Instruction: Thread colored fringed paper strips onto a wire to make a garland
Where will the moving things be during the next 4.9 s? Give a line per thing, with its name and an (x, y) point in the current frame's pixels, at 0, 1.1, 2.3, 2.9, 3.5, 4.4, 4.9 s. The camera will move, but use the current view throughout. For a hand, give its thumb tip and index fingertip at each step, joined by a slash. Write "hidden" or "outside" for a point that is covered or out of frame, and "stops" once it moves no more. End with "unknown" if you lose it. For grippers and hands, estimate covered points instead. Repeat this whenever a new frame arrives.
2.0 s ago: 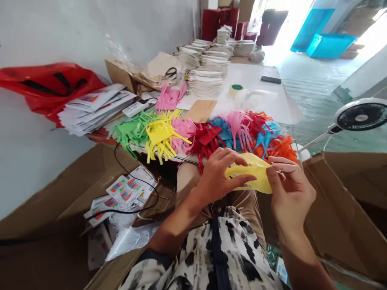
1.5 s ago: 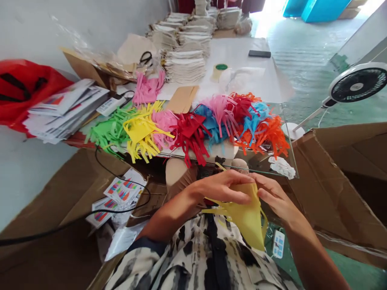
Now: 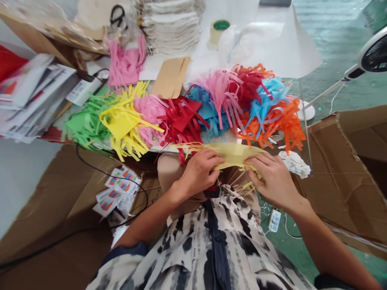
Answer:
yellow fringed paper strip: (233, 154) (235, 151) (232, 151) (242, 153) (238, 154) (236, 154) (241, 155)
left hand: (217, 167)/(227, 164) (223, 144)/(219, 144) (206, 150)/(203, 155) (238, 169)/(242, 159) (226, 154)/(222, 155) (224, 149)/(219, 150) (231, 153)/(236, 157)
right hand: (248, 167)/(246, 167) (249, 150)/(254, 153) (251, 164)/(251, 163) (246, 164)/(248, 154) (252, 159)/(254, 162) (250, 156)/(254, 156) (252, 165)/(241, 160)

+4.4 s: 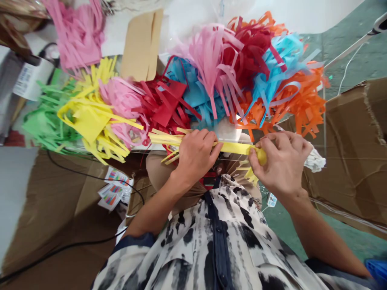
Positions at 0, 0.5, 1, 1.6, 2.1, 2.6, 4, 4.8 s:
left hand: (220, 143)/(214, 145) (230, 148)/(235, 151) (220, 157)/(237, 157) (231, 151)/(234, 151) (236, 149)/(232, 147) (231, 148)/(229, 148) (219, 146)/(225, 147) (229, 142)/(223, 142)
right hand: (252, 149)/(256, 148) (254, 160)/(241, 156) (253, 169)/(245, 159) (249, 155)/(244, 153) (250, 150)/(249, 149) (250, 150)/(250, 151) (263, 160)/(255, 155) (253, 147)/(254, 148)

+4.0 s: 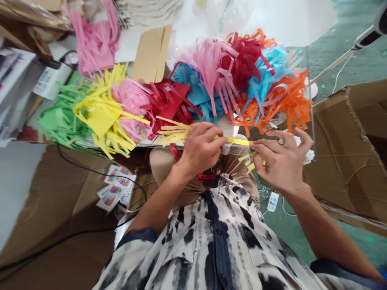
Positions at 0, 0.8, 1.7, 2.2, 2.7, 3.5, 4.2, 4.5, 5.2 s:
yellow fringed paper strip: (238, 142) (236, 140) (233, 142) (226, 153) (224, 177) (208, 180) (171, 159) (161, 169) (170, 165)
left hand: (218, 139)/(223, 141) (227, 137)/(222, 137) (225, 151)/(234, 144) (222, 158)/(227, 156) (228, 168)/(233, 163) (218, 157)/(215, 157) (179, 137)/(189, 132) (168, 154)/(182, 150) (178, 150)/(192, 147)
right hand: (258, 153)/(251, 149) (249, 141)/(250, 143) (241, 152)/(235, 145) (233, 154)/(228, 154) (247, 161)/(232, 163) (217, 144)/(214, 149) (183, 108)/(184, 113) (174, 21)/(181, 30) (184, 59)/(188, 50)

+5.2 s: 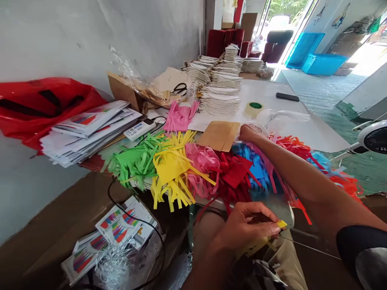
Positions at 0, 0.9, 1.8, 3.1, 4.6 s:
yellow fringed paper strip: (259, 244) (257, 232) (277, 264) (303, 286) (267, 151)
left hand: (287, 233)/(277, 226) (279, 216)/(269, 211) (328, 267)/(304, 257) (339, 277)/(323, 281) (153, 192)/(158, 193)
right hand: (240, 139)/(241, 134) (257, 115)/(254, 119) (324, 252)/(316, 247) (355, 266)/(348, 269) outside

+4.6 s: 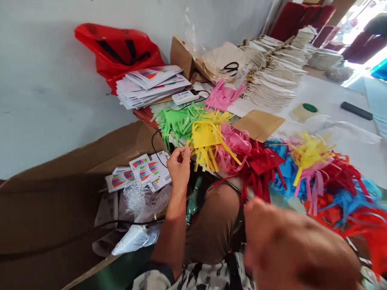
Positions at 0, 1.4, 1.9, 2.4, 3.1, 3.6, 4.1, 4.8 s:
yellow fringed paper strip: (206, 134) (201, 128) (201, 130) (213, 125) (255, 164) (330, 231) outside (308, 240)
left hand: (189, 147)/(190, 151) (193, 134)/(195, 138) (189, 130)/(192, 132) (202, 132)/(201, 134) (197, 140)/(202, 133) (347, 255)/(344, 235) outside (315, 239)/(306, 205)
right hand: (246, 256)/(245, 270) (209, 132)/(208, 132) (212, 129)/(212, 129) (224, 119)/(224, 119) unknown

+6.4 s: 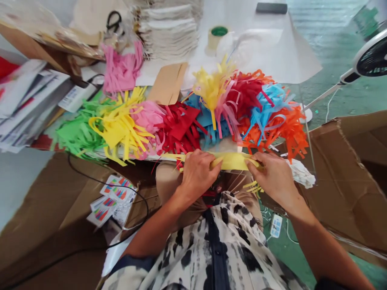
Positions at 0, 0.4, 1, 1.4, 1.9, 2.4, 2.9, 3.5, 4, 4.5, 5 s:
yellow fringed paper strip: (232, 161) (233, 161) (232, 160) (233, 160) (239, 161) (241, 162) (228, 163) (238, 164) (234, 161) (232, 160) (236, 162)
left hand: (221, 161)/(215, 167) (221, 161)/(213, 163) (217, 159)/(210, 161) (221, 160)/(226, 147) (234, 180)/(237, 165) (230, 181)/(239, 170) (200, 167)/(203, 167) (230, 173)/(237, 166) (220, 159)/(216, 163) (219, 157)/(215, 158) (218, 161)/(224, 164)
right hand: (249, 161)/(250, 164) (247, 161)/(251, 163) (247, 157)/(252, 164) (247, 156)/(251, 163) (258, 173)/(249, 163) (251, 179)/(245, 175) (252, 177)/(246, 171) (245, 173)/(239, 166) (249, 162)/(251, 166) (246, 160)/(250, 162) (254, 173)/(247, 168)

